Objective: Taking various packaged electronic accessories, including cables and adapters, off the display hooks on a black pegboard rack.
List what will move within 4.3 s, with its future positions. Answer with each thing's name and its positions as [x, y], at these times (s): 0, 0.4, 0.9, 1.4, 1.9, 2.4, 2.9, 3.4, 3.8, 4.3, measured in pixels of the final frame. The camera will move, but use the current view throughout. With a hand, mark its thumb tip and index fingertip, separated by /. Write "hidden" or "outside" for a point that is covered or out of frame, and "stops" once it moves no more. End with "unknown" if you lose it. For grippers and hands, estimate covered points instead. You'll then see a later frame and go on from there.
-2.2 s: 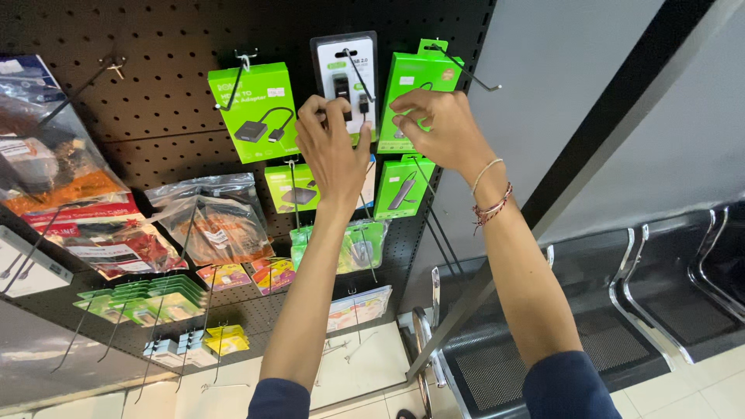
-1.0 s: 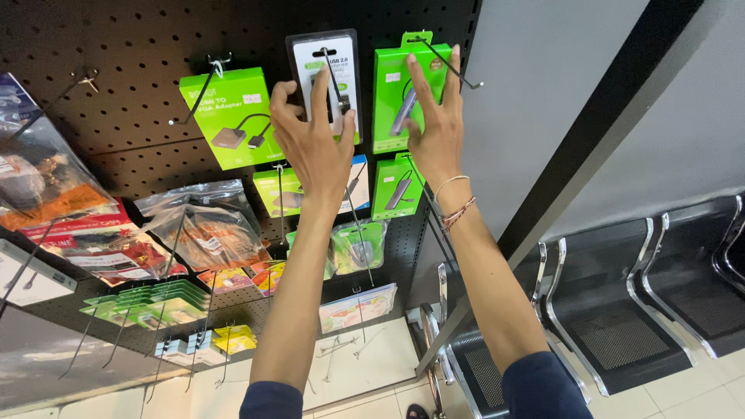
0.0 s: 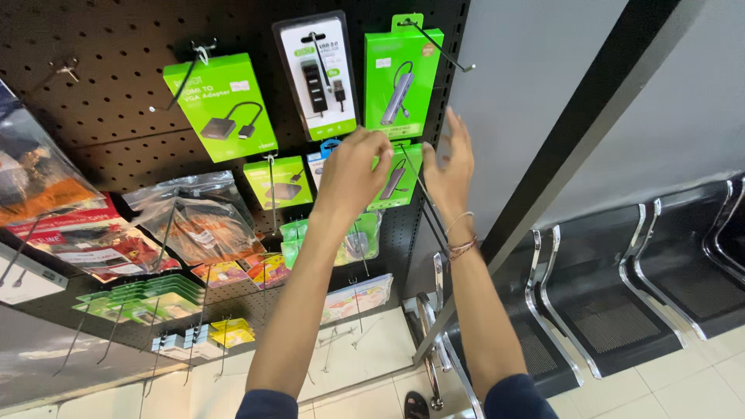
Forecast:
left hand: [392, 156]/[392, 156] [390, 189]/[382, 180] [396, 183]/[389, 176] [332, 167]/[342, 167] [225, 183]/[238, 181] [176, 250]/[175, 264] [82, 340]/[96, 332] outside outside outside
right hand: [426, 147]/[447, 107] [418, 169]/[425, 148] [415, 176]/[425, 157] [365, 188]/[358, 202] [337, 188]/[338, 186] [256, 239]/[249, 241] [212, 312]/[202, 311] outside outside outside

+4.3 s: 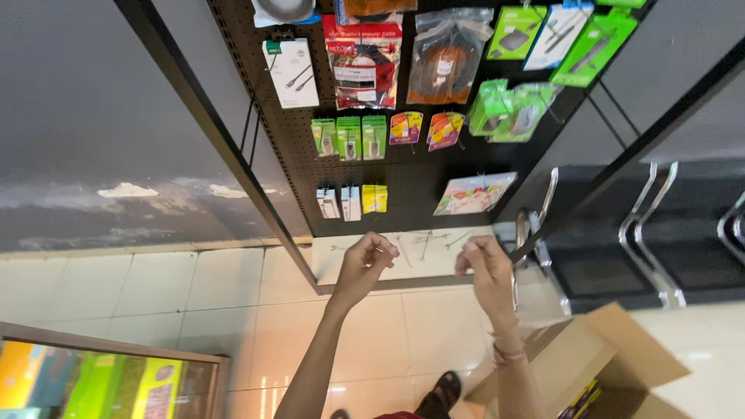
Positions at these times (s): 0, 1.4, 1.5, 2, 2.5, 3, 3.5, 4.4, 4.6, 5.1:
red Netline computer cable bag: [363, 63] [365, 70] [367, 74] [367, 78] [367, 76] [367, 83] stops
left hand: [394, 252]/[392, 250] [340, 66]/[341, 68] [337, 70]/[341, 71] [334, 76]/[337, 77] [333, 73]/[336, 76] [334, 78]/[337, 82] [341, 76]/[339, 81] [336, 67]/[336, 75] [336, 64]/[334, 73] [334, 69]/[327, 73]
right hand: [470, 244]/[463, 249] [356, 19]/[347, 14] [356, 16]/[351, 13] [356, 25]/[345, 25] [357, 15]/[345, 14] [358, 33]/[349, 34] [364, 43]/[354, 36] [353, 31]/[352, 23] [355, 18]/[357, 15] [359, 44]/[356, 30]

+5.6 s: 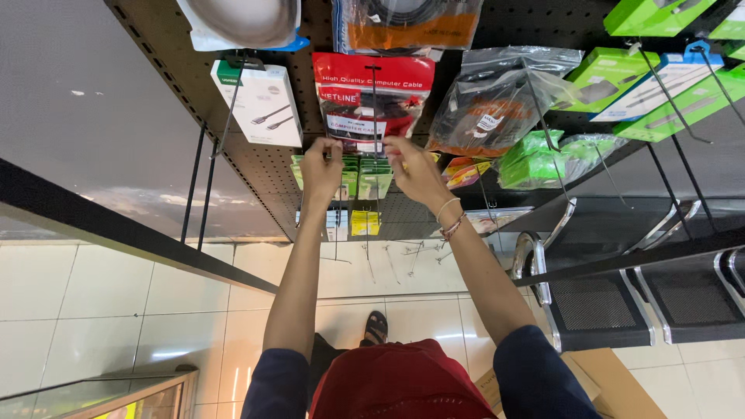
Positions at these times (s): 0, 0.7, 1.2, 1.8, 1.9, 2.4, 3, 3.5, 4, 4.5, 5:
left hand: [337, 145]/[341, 144] [344, 195]/[352, 206] [295, 339]/[299, 338] outside outside outside outside outside outside outside outside
right hand: [394, 157]/[381, 141] [381, 198]/[379, 206] [356, 344]/[358, 335] outside outside outside outside outside outside outside outside

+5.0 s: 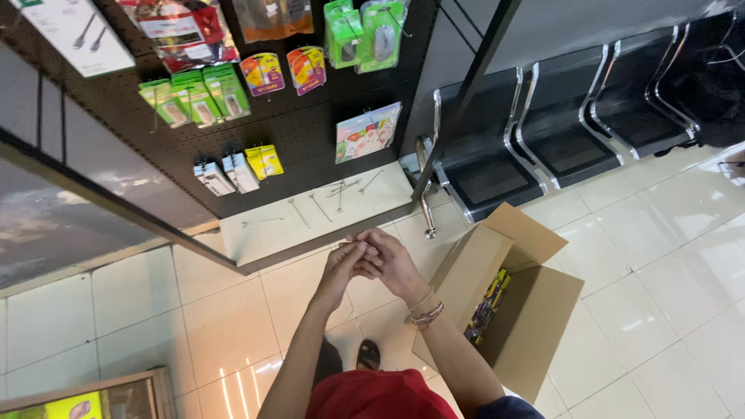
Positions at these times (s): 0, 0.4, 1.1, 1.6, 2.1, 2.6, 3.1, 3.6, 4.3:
green and clear mouse package: [382, 36] [382, 36] [382, 28] [375, 43] [376, 53] [379, 57] [380, 48] [380, 44] [379, 52]
left hand: [363, 244]/[375, 251] [364, 144]/[370, 149] [384, 55]/[382, 72] [374, 24]/[365, 58] [374, 34]/[370, 65] [374, 45]/[370, 68] [376, 40]/[372, 59] [378, 36]/[379, 57] [376, 51]/[374, 67]
right hand: [371, 231]/[355, 229] [406, 130]/[399, 123] [388, 5]/outside outside outside outside outside outside outside

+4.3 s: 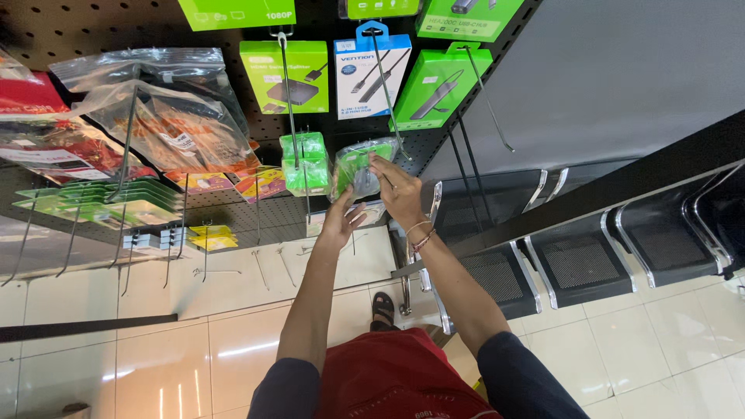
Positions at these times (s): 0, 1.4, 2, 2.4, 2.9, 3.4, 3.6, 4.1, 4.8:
green and clear mouse package: [363, 169] [363, 161] [364, 159] [366, 162] [379, 153] stops
small green accessory blister packs: [147, 203] [147, 203] [147, 203] [147, 203] [147, 203] [147, 203] [147, 203] [147, 203] [126, 207]
left hand: [351, 187]/[350, 194] [349, 176]/[353, 183] [349, 173]/[348, 182] [345, 190]/[343, 193] [304, 221]/[310, 221] [207, 250]/[215, 247] [166, 255]/[175, 254] [109, 254]/[121, 249] [115, 224]/[123, 227]
right hand: [370, 166]/[365, 157] [367, 165]/[365, 153] [370, 167]/[371, 149] [377, 180]/[373, 182] [312, 241]/[311, 247] [215, 275]/[210, 271] [175, 290]/[171, 286] [81, 261]/[59, 248] [60, 233]/[45, 219]

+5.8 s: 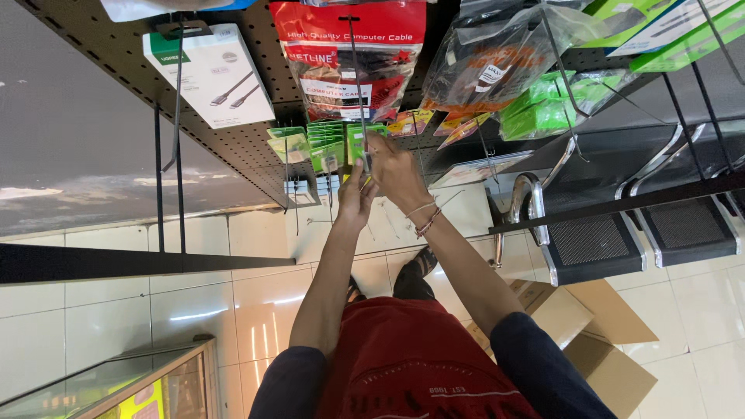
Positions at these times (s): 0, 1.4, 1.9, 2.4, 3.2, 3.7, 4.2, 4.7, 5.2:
left hand: [360, 158]/[364, 168] [358, 159]/[361, 162] [347, 175]/[338, 172] [328, 163]/[323, 164] [329, 166]/[331, 167] [328, 167]/[329, 171] [329, 168]/[334, 173] [328, 164]/[332, 171] [326, 165]/[328, 166]
right hand: [372, 147]/[360, 139] [365, 167]/[356, 156] [370, 187]/[385, 161] [319, 194]/[314, 170] [317, 168]/[307, 159] [324, 173]/[312, 168] [324, 176]/[312, 167] [325, 170]/[315, 160] [324, 188]/[310, 179]

